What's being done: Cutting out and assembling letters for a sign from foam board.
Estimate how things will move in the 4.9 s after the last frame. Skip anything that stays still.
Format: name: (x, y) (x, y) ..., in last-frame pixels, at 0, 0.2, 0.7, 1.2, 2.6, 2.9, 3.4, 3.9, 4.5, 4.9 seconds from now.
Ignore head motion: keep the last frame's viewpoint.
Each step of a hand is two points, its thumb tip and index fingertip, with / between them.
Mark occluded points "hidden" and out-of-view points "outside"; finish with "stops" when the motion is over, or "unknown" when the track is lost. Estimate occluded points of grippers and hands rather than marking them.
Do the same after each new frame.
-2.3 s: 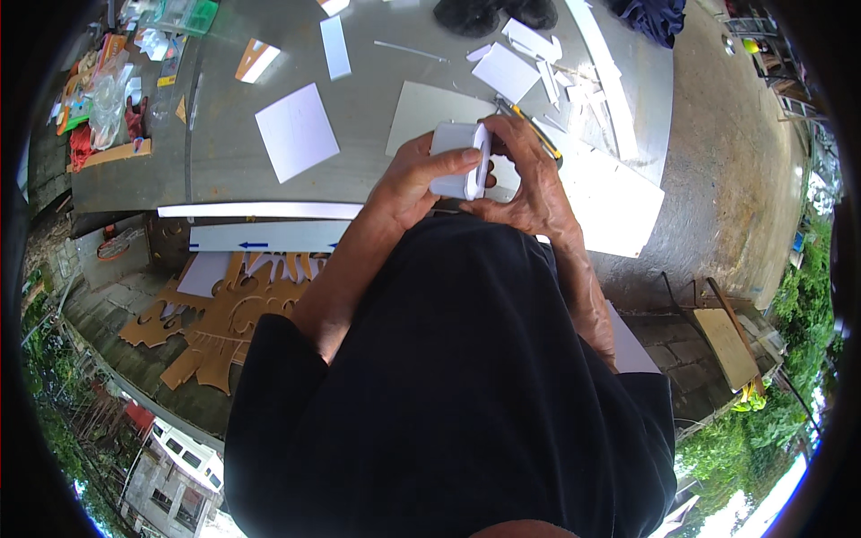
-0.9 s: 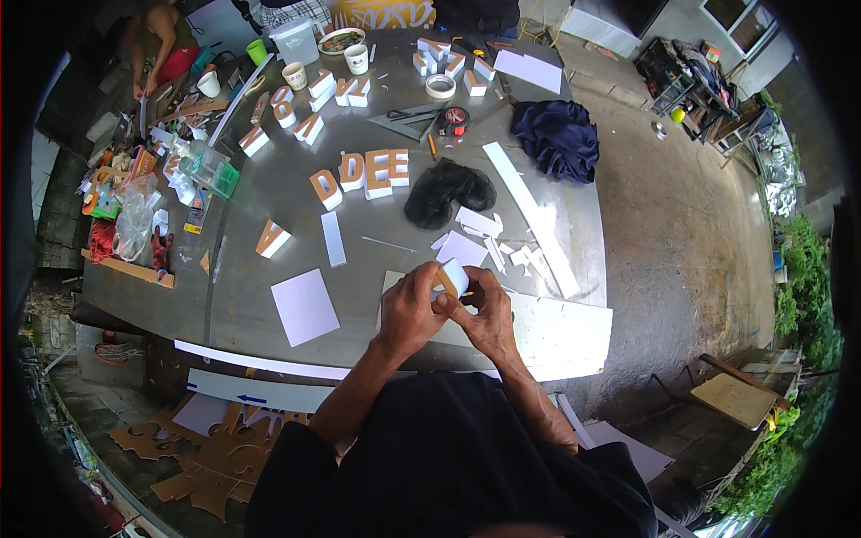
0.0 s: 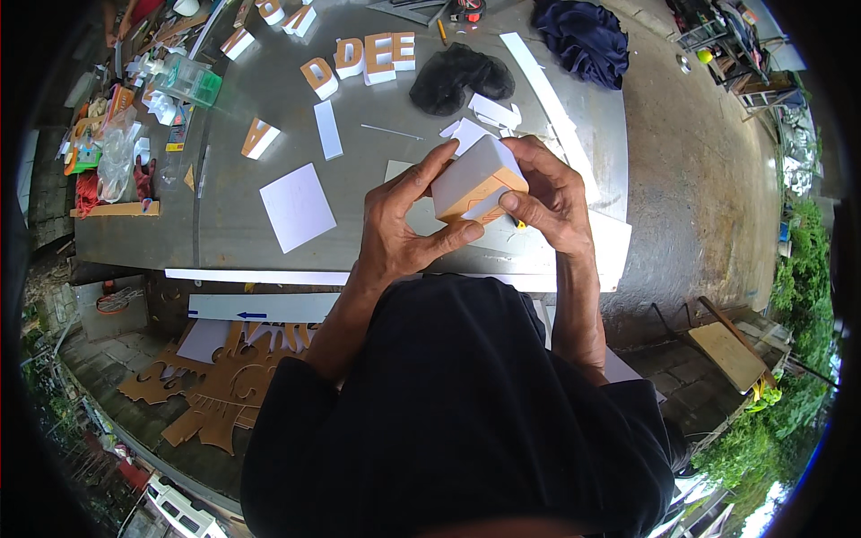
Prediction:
foam letter D with brown face: (479, 182) (475, 183) (472, 190) (468, 197) (459, 196) (461, 196) (470, 204) (472, 213) (471, 201) (499, 187)
left hand: (478, 226)/(453, 142) (482, 218)/(460, 148) (475, 220)/(461, 156) (462, 212)/(457, 163) (432, 196)/(455, 183) (429, 193)/(458, 186) (445, 207)/(465, 190) (459, 231)/(460, 183) (466, 211)/(461, 173) (462, 214)/(455, 163)
right hand: (499, 202)/(495, 146) (491, 205)/(490, 148) (490, 211)/(489, 154) (480, 206)/(484, 163) (492, 197)/(481, 166) (495, 194)/(482, 167) (500, 203)/(490, 172) (512, 205)/(497, 178) (488, 206)/(488, 181) (532, 176)/(504, 178)

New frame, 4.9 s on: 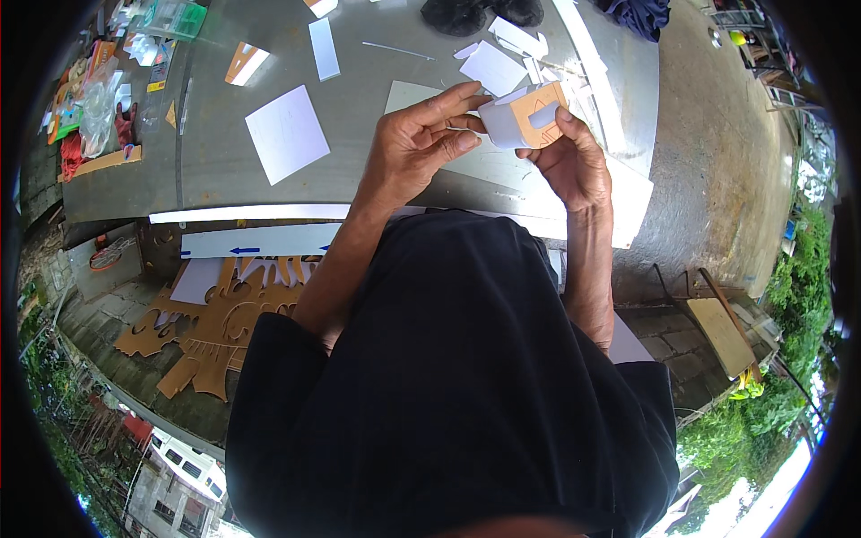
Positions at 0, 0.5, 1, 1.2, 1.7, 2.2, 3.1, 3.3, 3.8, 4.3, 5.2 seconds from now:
foam letter D with brown face: (525, 117) (516, 121) (499, 123) (495, 122) (482, 145) (473, 151) (489, 153) (486, 150) (456, 149) (439, 132) (449, 154)
left hand: (480, 143)/(476, 83) (471, 131)/(473, 102) (450, 121)/(454, 108) (446, 122)/(453, 112) (477, 174)/(474, 107) (469, 181)/(465, 113) (436, 163)/(448, 139) (454, 174)/(451, 145) (454, 154)/(452, 133) (420, 135)/(433, 126) (432, 182)/(441, 138)
right hand: (566, 110)/(530, 107) (557, 112)/(517, 114) (537, 118)/(506, 122) (528, 118)/(503, 126) (493, 161)/(498, 119) (483, 176)/(489, 116) (513, 146)/(497, 132) (508, 141)/(497, 120) (465, 134)/(465, 118) (475, 158)/(464, 159) (501, 127)/(481, 155)

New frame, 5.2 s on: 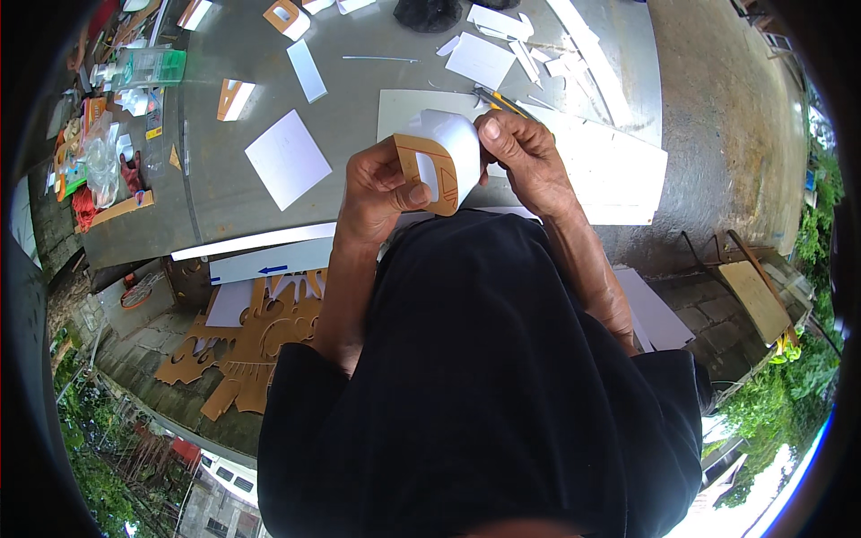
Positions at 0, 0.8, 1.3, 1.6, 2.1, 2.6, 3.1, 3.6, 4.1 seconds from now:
foam letter D with brown face: (439, 163) (439, 146) (437, 146) (435, 147) (406, 147) (329, 125) (353, 31) (332, 37) (336, 40)
left hand: (424, 196)/(430, 147) (441, 174)/(435, 123) (449, 160)/(441, 126) (444, 156)/(436, 125) (423, 154)/(414, 131) (355, 129)/(354, 112) (245, 158)/(252, 151) (242, 167)/(247, 161) (244, 157)/(247, 151)
right hand: (486, 126)/(473, 158) (470, 162)/(463, 118) (457, 158)/(457, 137) (450, 152)/(453, 137) (426, 154)/(431, 142) (358, 128)/(374, 120) (377, 32)/(392, 34) (353, 39)/(372, 41) (355, 44)/(376, 43)

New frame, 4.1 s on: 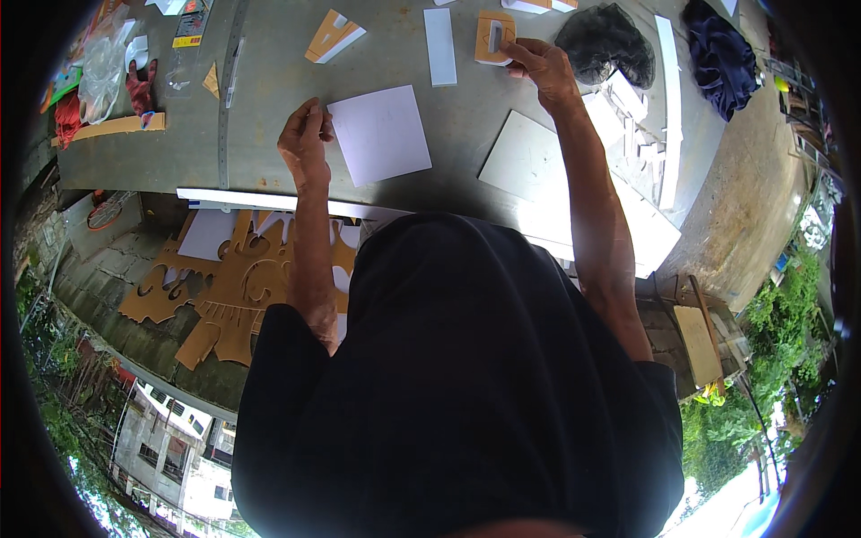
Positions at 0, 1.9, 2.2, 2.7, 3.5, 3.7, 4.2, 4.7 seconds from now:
foam letter D with brown face: (495, 38) (477, 35) stops
small white foam board square: (604, 118) (604, 118) (604, 118) (604, 118) (602, 119) (600, 119) (571, 132) (548, 144)
left hand: (317, 108)/(319, 100) (385, 124)/(376, 98) (371, 102)/(360, 79) (411, 97)/(406, 77) (421, 110)/(418, 91) (421, 111)/(418, 92) (439, 126)/(437, 106) (487, 132)/(497, 114)
right hand: (501, 45)/(508, 45) (603, 133)/(627, 112) (607, 131)/(628, 112) (595, 131)/(622, 117) (587, 129)/(617, 120) (601, 123)/(621, 118) (587, 143)/(589, 128) (557, 158)/(563, 146)

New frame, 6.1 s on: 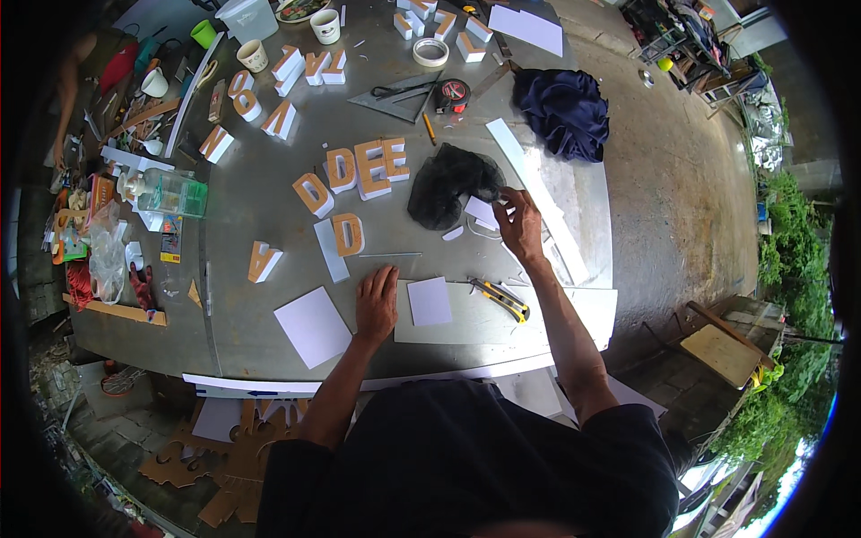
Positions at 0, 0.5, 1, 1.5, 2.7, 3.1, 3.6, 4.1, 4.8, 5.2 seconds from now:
foam letter L with brown face: (470, 47) (470, 47) (474, 52) (499, 64) hidden (461, 203) (441, 268) (438, 284) (439, 275) (441, 276)
right hand: (495, 205)/(501, 190) (483, 80)/(490, 57) (474, 67)/(476, 54) (503, 83)/(506, 74) (487, 121)/(487, 106) (476, 227)/(474, 210) (461, 284)/(458, 271) (457, 300)/(451, 287) stops

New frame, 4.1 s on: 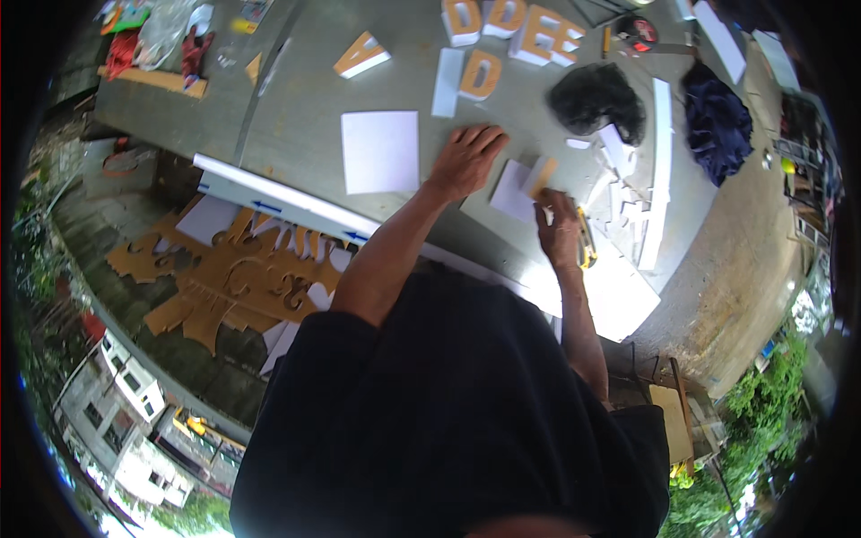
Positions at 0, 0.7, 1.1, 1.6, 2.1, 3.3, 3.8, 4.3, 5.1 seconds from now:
left hand: (488, 160)/(504, 140) (483, 165)/(500, 141) (482, 166)/(498, 143) (480, 167)/(496, 143) (479, 165)/(496, 143) (472, 181)/(489, 160) stops
right hand: (540, 206)/(543, 191) (534, 203)/(542, 191) (532, 205)/(539, 190) (529, 206)/(537, 190) (532, 207)/(537, 190) (654, 1)/outside outside outside (667, 0)/outside

